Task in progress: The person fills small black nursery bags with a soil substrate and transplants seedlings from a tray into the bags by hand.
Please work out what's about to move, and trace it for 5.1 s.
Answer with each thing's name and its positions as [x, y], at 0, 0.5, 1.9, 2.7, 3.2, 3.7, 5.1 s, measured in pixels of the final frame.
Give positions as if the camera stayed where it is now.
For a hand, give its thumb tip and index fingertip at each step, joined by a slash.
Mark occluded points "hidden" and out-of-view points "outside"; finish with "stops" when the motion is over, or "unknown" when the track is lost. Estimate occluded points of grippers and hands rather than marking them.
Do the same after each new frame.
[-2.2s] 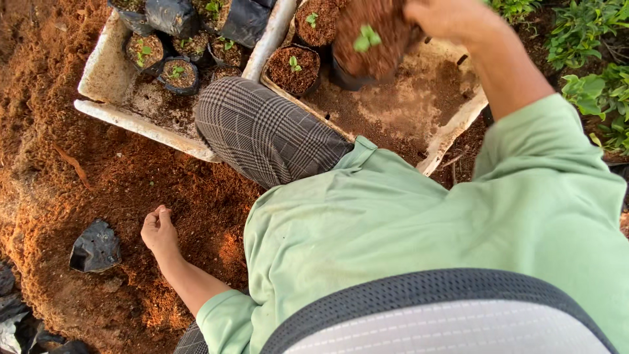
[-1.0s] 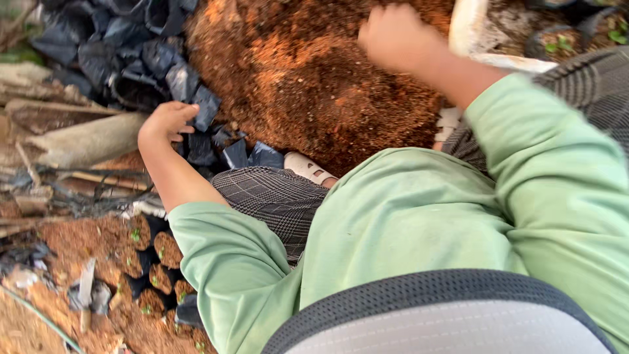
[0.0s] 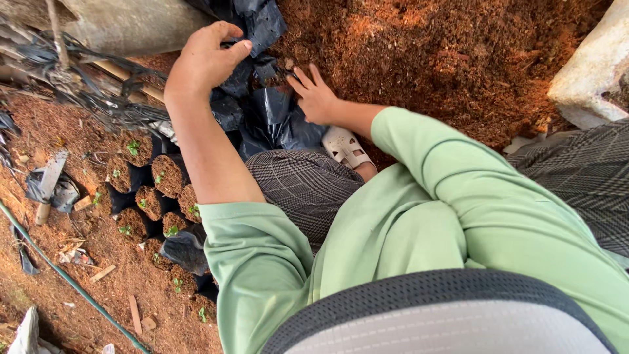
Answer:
black plastic nursery bag: [301, 131] [304, 134] [481, 77] [390, 68] [403, 50] [398, 67] [386, 63]
left hand: [248, 45]/[238, 28] [272, 39]/[260, 18] [395, 13]/outside [359, 73]/[348, 71] [371, 67]/[376, 56] [390, 65]/[389, 55] [374, 53]/[379, 42]
right hand: [308, 118]/[310, 106] [322, 138]/[315, 139] outside [461, 18]/outside [454, 2]/outside [386, 52]/[384, 51] [388, 11]/outside

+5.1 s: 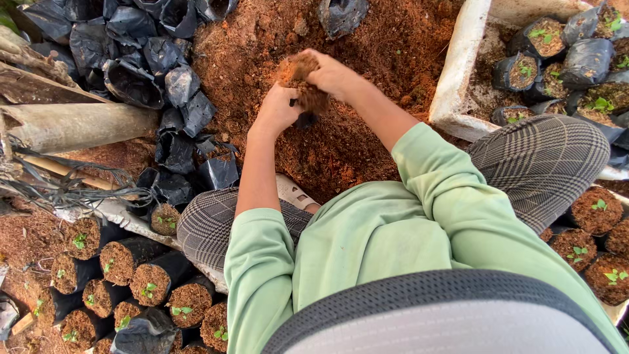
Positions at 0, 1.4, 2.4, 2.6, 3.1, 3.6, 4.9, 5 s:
black plastic nursery bag: [306, 111] [325, 117] [326, 113] [333, 109] [334, 111] [325, 107] stops
left hand: [300, 111]/[303, 103] [312, 113]/[312, 110] [300, 102]/[296, 97] [325, 93]/[314, 93] [320, 108]/[329, 101] [304, 110]/[304, 99] [316, 120]/[309, 109] [315, 117]/[310, 103]
right hand: [305, 80]/[297, 67] [354, 91]/[356, 73] [345, 58]/[348, 52] [365, 92]/[372, 50] [359, 84]/[356, 74] [324, 103]/[320, 97] [328, 107]/[313, 93] [333, 117]/[316, 95]

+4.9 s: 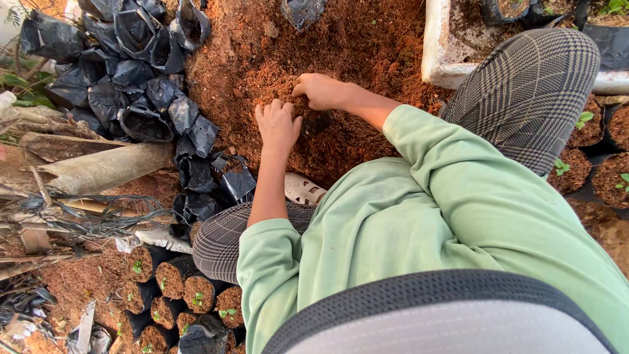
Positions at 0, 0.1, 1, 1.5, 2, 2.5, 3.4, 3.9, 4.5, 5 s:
black plastic nursery bag: [306, 112] [305, 109] [320, 117] [317, 118] [308, 120] stops
small worn black seedling bag: [506, 10] [506, 10] [506, 10] [504, 6] outside [283, 60] [282, 82] [292, 80] [308, 48] [271, 68]
seedling with root ball: [512, 5] [512, 5] [512, 5] [507, 1] outside [281, 47] [284, 68] [298, 57] [332, 25] [355, 35]
left hand: [300, 119]/[291, 111] [299, 117]/[290, 105] [323, 133]/[314, 123] [322, 128]/[314, 123] [352, 85]/[326, 38] [297, 74]/[279, 61] [299, 82]/[271, 63] [307, 87]/[270, 54] [293, 66]/[297, 69] [258, 61]/[251, 63]

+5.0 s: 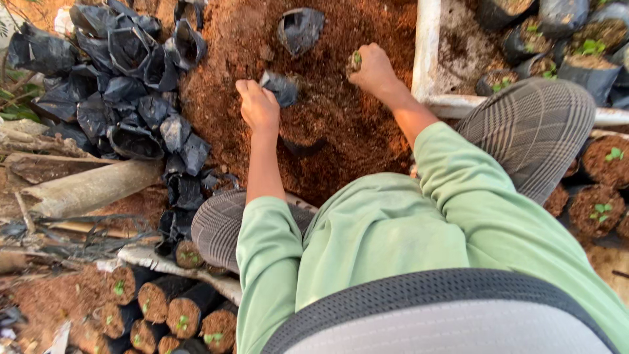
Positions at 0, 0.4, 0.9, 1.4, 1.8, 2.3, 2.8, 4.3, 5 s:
small worn black seedling bag: [279, 88] [218, 33] [246, 81] stops
seedling with root ball: [355, 62] [333, 73] [305, 114] [302, 117] [304, 118] [305, 121] stops
left hand: [263, 81]/[256, 83] [229, 74]/[224, 68] [301, 130]/[294, 116] [304, 128]/[296, 103] [308, 127]/[303, 107] [307, 130]/[294, 100] [304, 128]/[301, 106] [310, 134]/[309, 121] [306, 132]/[302, 121]
right hand: [350, 79]/[361, 65] [332, 88]/[337, 76] [313, 125]/[299, 99] [321, 110]/[319, 109] [354, 168]/[340, 150] [322, 105]/[313, 87] [321, 111]/[306, 100] [357, 153]/[351, 148] [309, 113]/[299, 107]

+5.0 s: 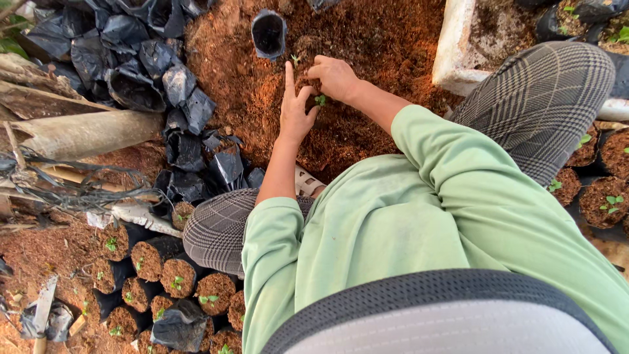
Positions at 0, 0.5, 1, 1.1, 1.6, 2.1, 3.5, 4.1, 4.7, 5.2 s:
black plastic nursery bag: [320, 104] [321, 105] [317, 103] [317, 102] [322, 104] [327, 105] [323, 105] [320, 102] [317, 97] outside
seedling with root ball: [320, 100] [319, 101] [318, 100] [321, 99] [323, 99] [325, 102] [325, 102] [325, 102] [321, 102] [433, 1]
left hand: [317, 108]/[314, 95] [316, 107]/[314, 91] [313, 102]/[310, 86] [312, 99]/[309, 85] [319, 112]/[311, 88] [309, 105]/[305, 78] [304, 106]/[310, 91] [304, 103]/[298, 80] [300, 116]/[292, 128] [340, 51]/[346, 48]
right hand: [321, 87]/[312, 80] [338, 109]/[329, 105] [326, 119]/[322, 117] [332, 112]/[329, 114] [334, 103]/[327, 103] [368, 131]/[362, 113] [327, 91]/[327, 87] [332, 81]/[333, 75] [339, 88]/[338, 94] outside/[472, 0]

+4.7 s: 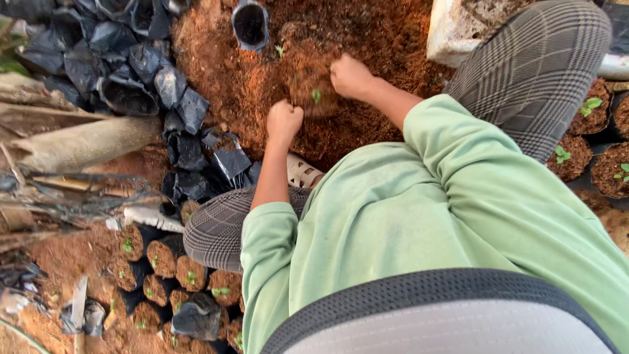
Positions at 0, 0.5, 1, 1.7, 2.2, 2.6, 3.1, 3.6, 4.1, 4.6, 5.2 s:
black plastic nursery bag: [313, 88] outside outside outside stops
seedling with root ball: [316, 94] outside outside outside hidden hidden hidden hidden hidden hidden hidden
black plastic nursery bag: hidden hidden hidden hidden hidden [263, 181] [263, 181] [263, 181] [223, 116] [273, 95] [283, 59]
left hand: [297, 109]/[290, 123] [326, 42]/[333, 38] [376, 52]/[378, 57] [349, 64]/[349, 54] [257, 61]/[251, 59] [207, 129]/[200, 123] [209, 137]/[197, 128] [219, 127]/[209, 117] [207, 111]/[231, 127] [277, 85]/[277, 90] [265, 60]/[266, 51]
right hand: [334, 78]/[335, 84] outside outside outside unknown

